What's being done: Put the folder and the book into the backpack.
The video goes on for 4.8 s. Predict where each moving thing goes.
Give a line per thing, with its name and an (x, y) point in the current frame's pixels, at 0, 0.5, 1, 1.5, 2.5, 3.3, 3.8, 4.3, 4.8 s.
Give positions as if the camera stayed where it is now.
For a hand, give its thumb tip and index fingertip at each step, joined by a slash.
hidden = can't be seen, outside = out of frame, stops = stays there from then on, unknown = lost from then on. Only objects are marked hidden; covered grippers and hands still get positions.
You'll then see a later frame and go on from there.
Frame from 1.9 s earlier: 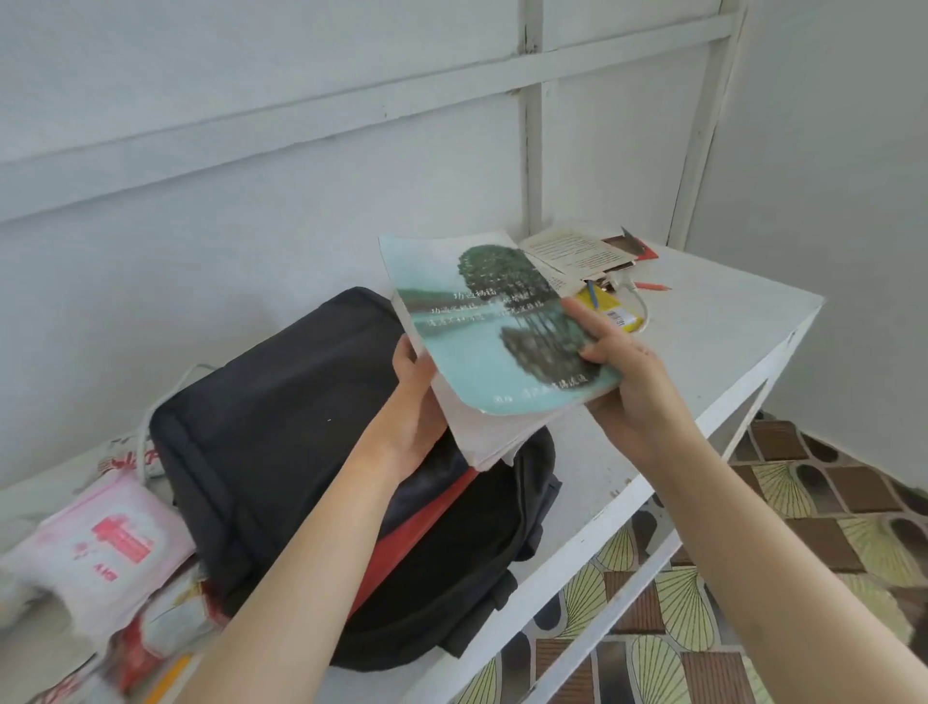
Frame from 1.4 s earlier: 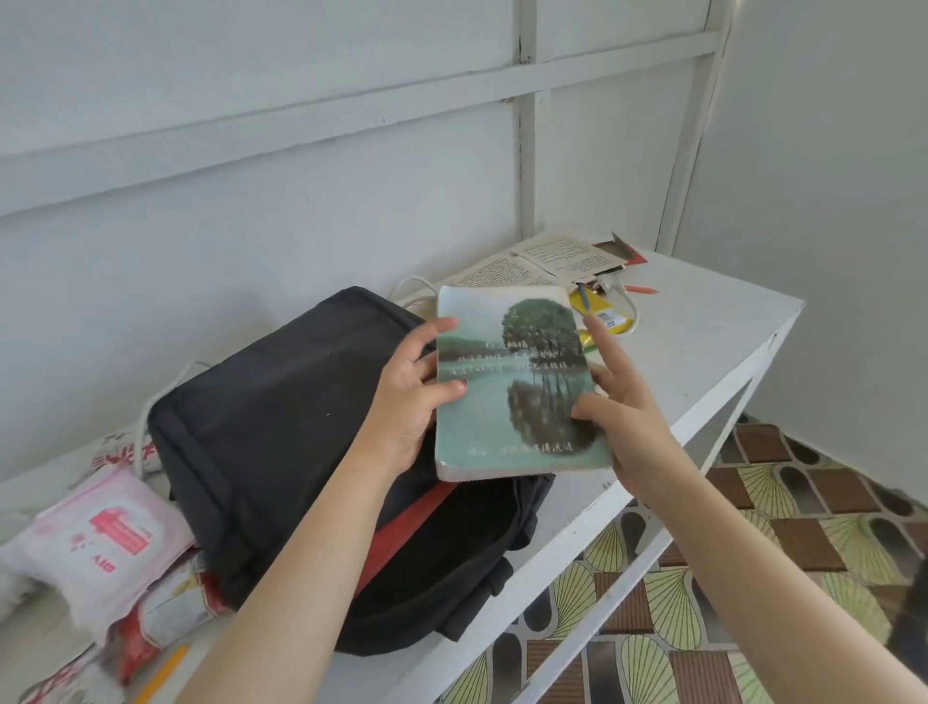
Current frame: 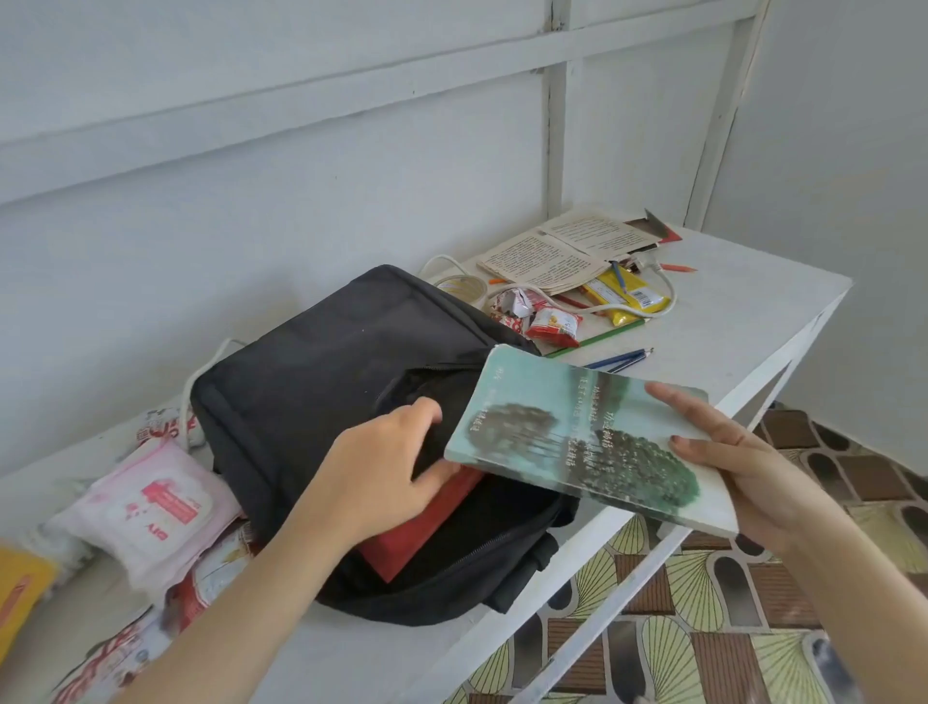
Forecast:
teal book with tree cover: (592, 438) (589, 432) (564, 472) (493, 418) (412, 365) (421, 362) hidden hidden hidden
black backpack: (380, 443) (387, 437) (385, 436) (390, 425) (403, 427) (406, 428) (392, 441) (366, 431) (366, 431)
left hand: (461, 457)/(443, 416) (364, 368)/(349, 329) (371, 456)/(408, 390) (337, 346)/(386, 300) (335, 348)/(376, 297) (342, 358)/(379, 304) (481, 371)/(496, 301) (526, 300)/(523, 279) (540, 272)/(539, 258)
right hand: (666, 451)/(642, 391) (666, 463)/(644, 402) (640, 492)/(616, 434) (567, 421)/(549, 370) (419, 372)/(488, 335) (419, 377)/(472, 341) (525, 389)/(524, 394) (635, 281)/(635, 286) (628, 223)/(628, 225)

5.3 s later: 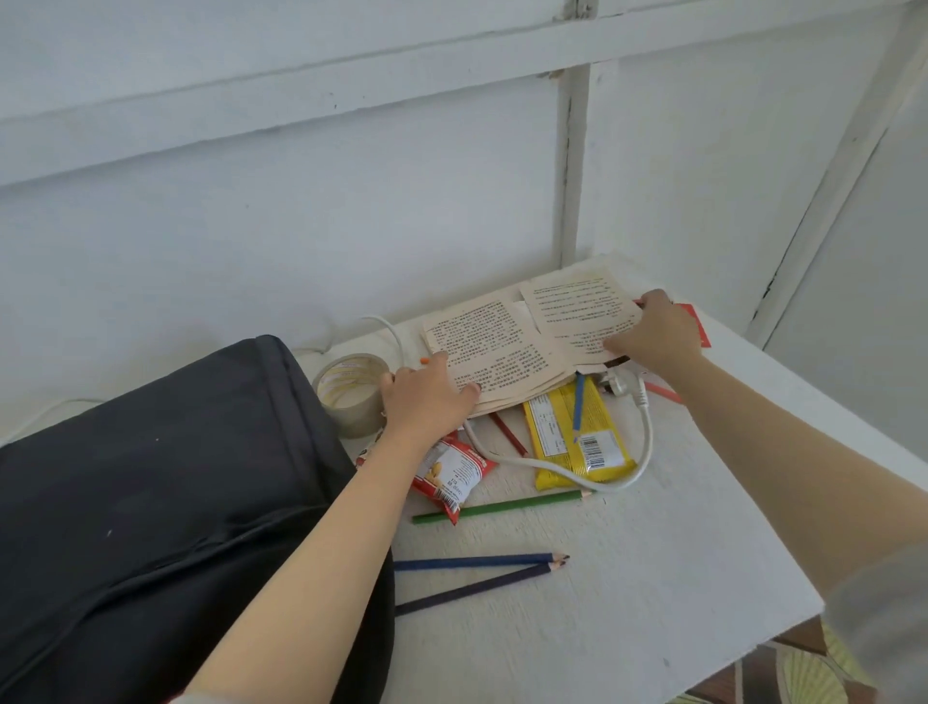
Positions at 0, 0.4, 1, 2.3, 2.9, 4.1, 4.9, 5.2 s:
worn beige paperback book: (534, 331) (505, 341) (492, 346) (608, 456) (604, 488) (438, 611) outside outside
black backpack: (188, 544) (188, 544) (188, 544) (188, 544) (188, 544) (188, 544) (200, 557) (213, 542)
left hand: (474, 378)/(445, 348) (456, 350)/(452, 338) (476, 379)/(434, 334) (543, 479)/(581, 420) (530, 491)/(573, 497) (381, 468)/(428, 491) (78, 666)/(82, 608) outside/(133, 656)
right hand: (611, 339)/(642, 305) (532, 301)/(520, 255) (547, 345)/(548, 314) (670, 501)/(665, 423) (654, 486)/(618, 452) (562, 597)/(478, 548) outside outside

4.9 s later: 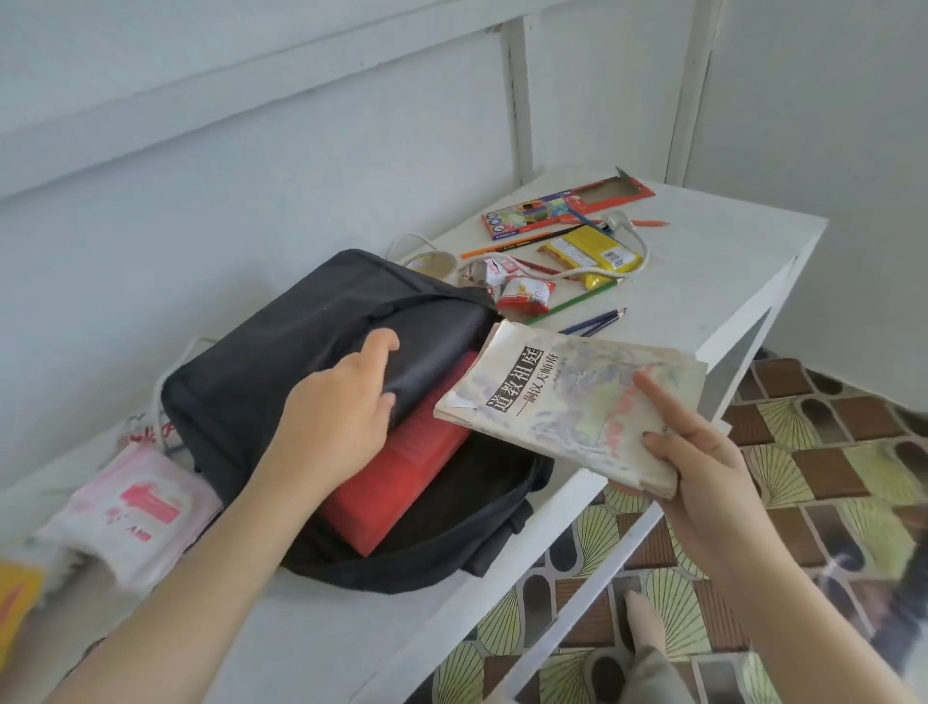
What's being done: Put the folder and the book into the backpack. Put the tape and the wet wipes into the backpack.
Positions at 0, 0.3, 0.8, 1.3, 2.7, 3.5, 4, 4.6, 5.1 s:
worn beige paperback book: (573, 402) (563, 419) (532, 423) (444, 367) (394, 340) (405, 349) stops
black backpack: (355, 421) (355, 415) (355, 417) (376, 410) (388, 412) (375, 416) (391, 416) (400, 401) (395, 402)
roll of clear tape: (432, 267) (432, 267) (432, 267) (432, 267) (432, 267) (432, 267) (432, 267) (431, 260) (443, 241)
left hand: (392, 385)/(392, 338) (408, 453)/(421, 373) (321, 360)/(372, 352) (306, 326)/(352, 299) (307, 330)/(343, 286) (336, 371)/(370, 335) (395, 383)/(390, 318) (387, 374)/(379, 322) (377, 365)/(375, 306)
right hand: (636, 438)/(626, 377) (615, 453)/(610, 391) (598, 455)/(586, 392) (516, 381)/(496, 329) (386, 363)/(427, 313) (486, 330)/(472, 332) (464, 260)/(443, 236) (449, 262)/(446, 260) (482, 256)/(477, 229)

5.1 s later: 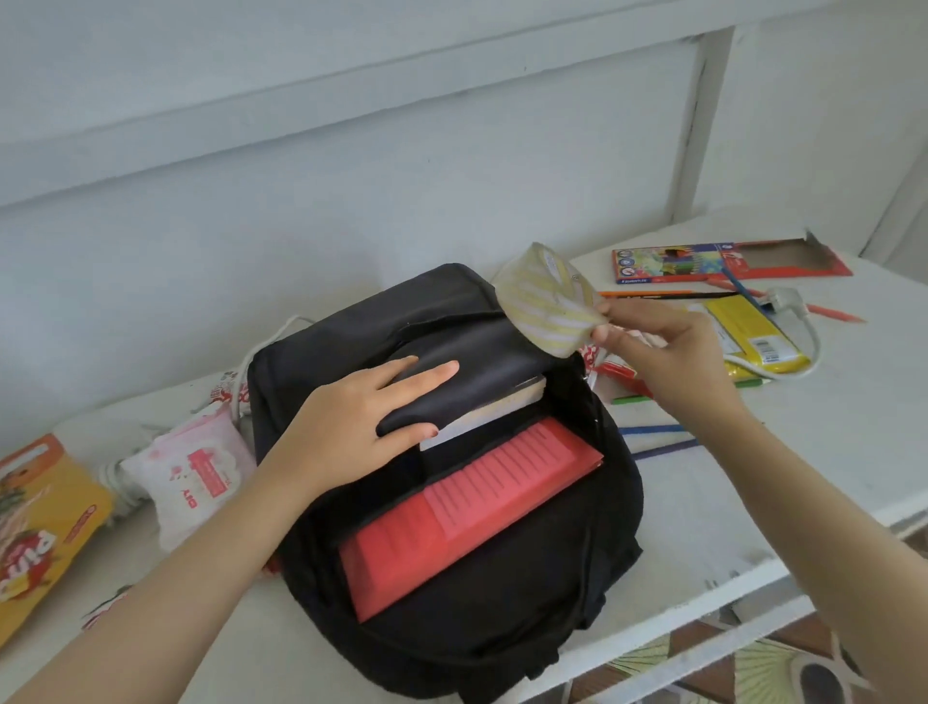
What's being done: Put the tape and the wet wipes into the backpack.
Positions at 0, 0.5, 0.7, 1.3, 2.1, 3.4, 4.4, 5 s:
black backpack: (442, 472) (414, 484) (408, 484) (393, 504) (393, 504) (393, 504) (399, 504) (384, 512)
roll of clear tape: (551, 300) (539, 489) (536, 475) (515, 468) stops
pink wet wipes pack: (196, 473) (196, 473) (196, 473) (196, 473) (189, 470) (442, 526) (411, 531) (354, 460)
left hand: (436, 423)/(453, 357) (424, 412)/(445, 353) (426, 415)/(445, 354) (216, 450)/(216, 412) (159, 490)/(106, 475) (260, 466)/(309, 440) (312, 431)/(359, 385) (298, 421)/(348, 380)
right hand: (592, 329)/(595, 297) (580, 521)/(568, 497) (572, 504)/(564, 482) (431, 531)/(418, 495) (281, 656)/(284, 561) (490, 506)/(463, 481) (450, 545)/(449, 490) (364, 472)/(395, 437)

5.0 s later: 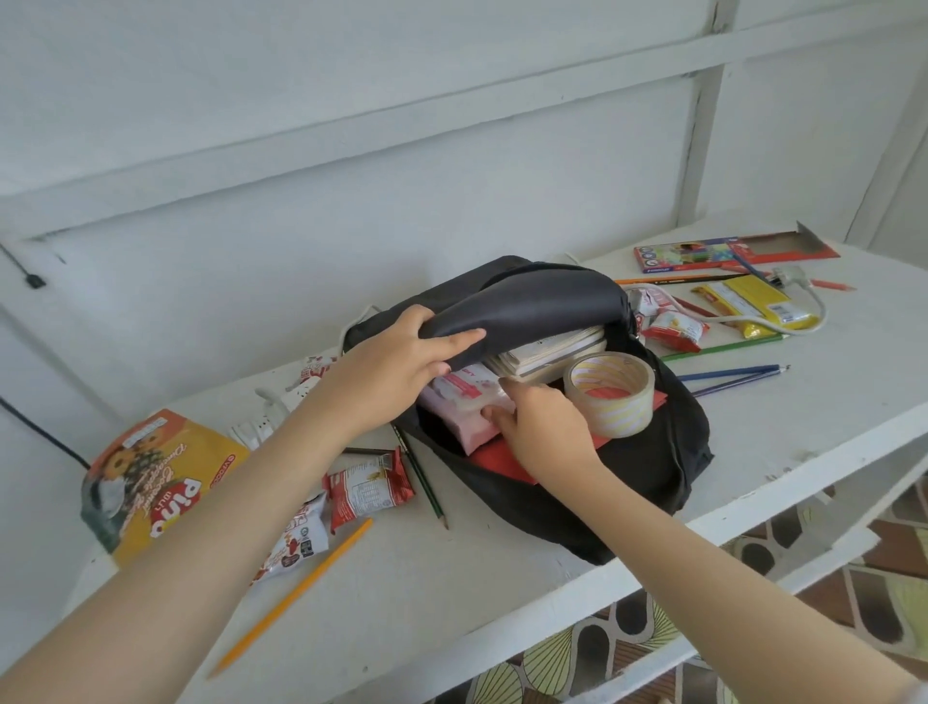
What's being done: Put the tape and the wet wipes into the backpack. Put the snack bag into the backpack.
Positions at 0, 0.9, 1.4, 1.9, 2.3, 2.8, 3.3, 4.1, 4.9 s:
black backpack: (534, 404) (542, 392) (545, 382) (497, 407) stops
pink wet wipes pack: (467, 399) (451, 381) (441, 371) hidden hidden hidden hidden hidden hidden
yellow pineapple biscuit bag: (157, 479) (157, 479) (157, 479) (157, 479) (157, 479) (145, 492) (156, 501) (373, 404) (694, 380)
left hand: (442, 354)/(483, 319) (437, 340)/(475, 302) (434, 324)/(472, 294) (388, 413)/(397, 389) (150, 671)/(120, 651) (139, 698)/(108, 654) (142, 693)/(110, 656) (275, 411)/(268, 368) (637, 464)/(673, 426)
right hand: (485, 401)/(500, 379) (463, 393)/(485, 378) (455, 373)/(466, 359) (364, 526)/(436, 532) (227, 511)/(222, 492) (176, 490)/(175, 481) (224, 475)/(188, 453) (428, 363)/(394, 330) (742, 402)/(783, 346)

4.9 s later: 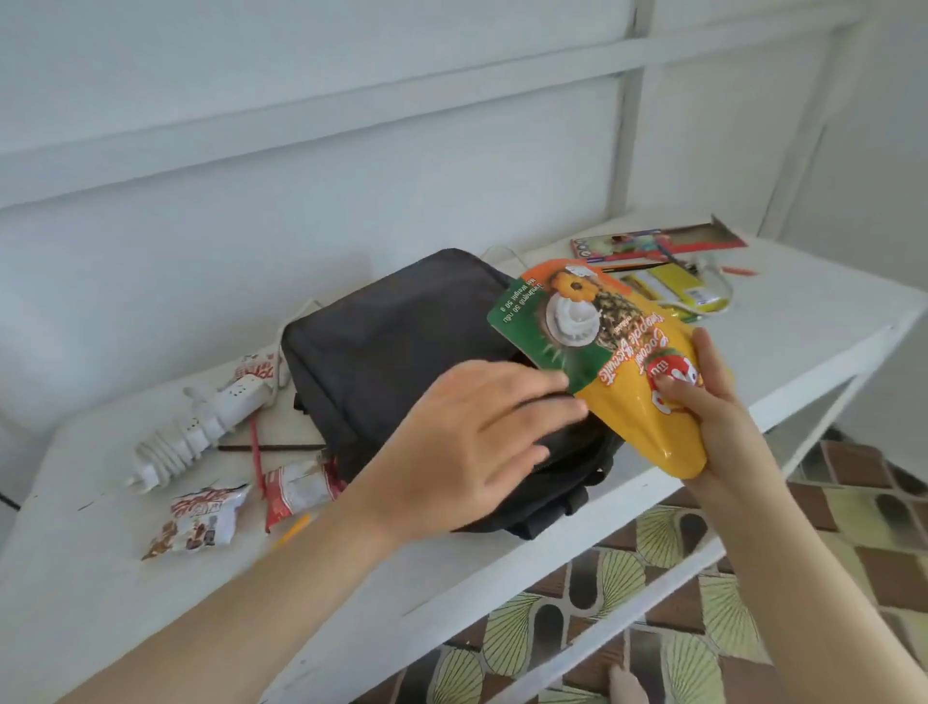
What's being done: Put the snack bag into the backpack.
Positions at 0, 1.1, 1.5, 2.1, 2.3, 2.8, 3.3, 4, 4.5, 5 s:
black backpack: (442, 385) (447, 385) (444, 384) (449, 380) (452, 378) (476, 371) (475, 366) (478, 366) (477, 373) (476, 373)
yellow pineapple biscuit bag: (609, 356) (607, 384) (606, 385) (579, 389) (545, 385) (447, 363) (434, 343) (418, 336) (407, 348) (397, 346)
left hand: (549, 432)/(579, 393) (388, 347)/(436, 312) (425, 391)/(455, 325) (397, 312)/(444, 270) (401, 296)/(443, 258) (402, 283)/(437, 235) (404, 270)/(446, 232) (397, 268)/(441, 232) (400, 296)/(435, 240) (401, 282)/(434, 240)
right hand: (650, 373)/(685, 322) (641, 398)/(675, 354) (638, 398)/(675, 355) (602, 396)/(646, 343) (573, 389)/(616, 338) (450, 352)/(495, 319) (437, 341)/(484, 320) (410, 330)/(458, 304) (385, 380)/(436, 324) (371, 374)/(419, 313)

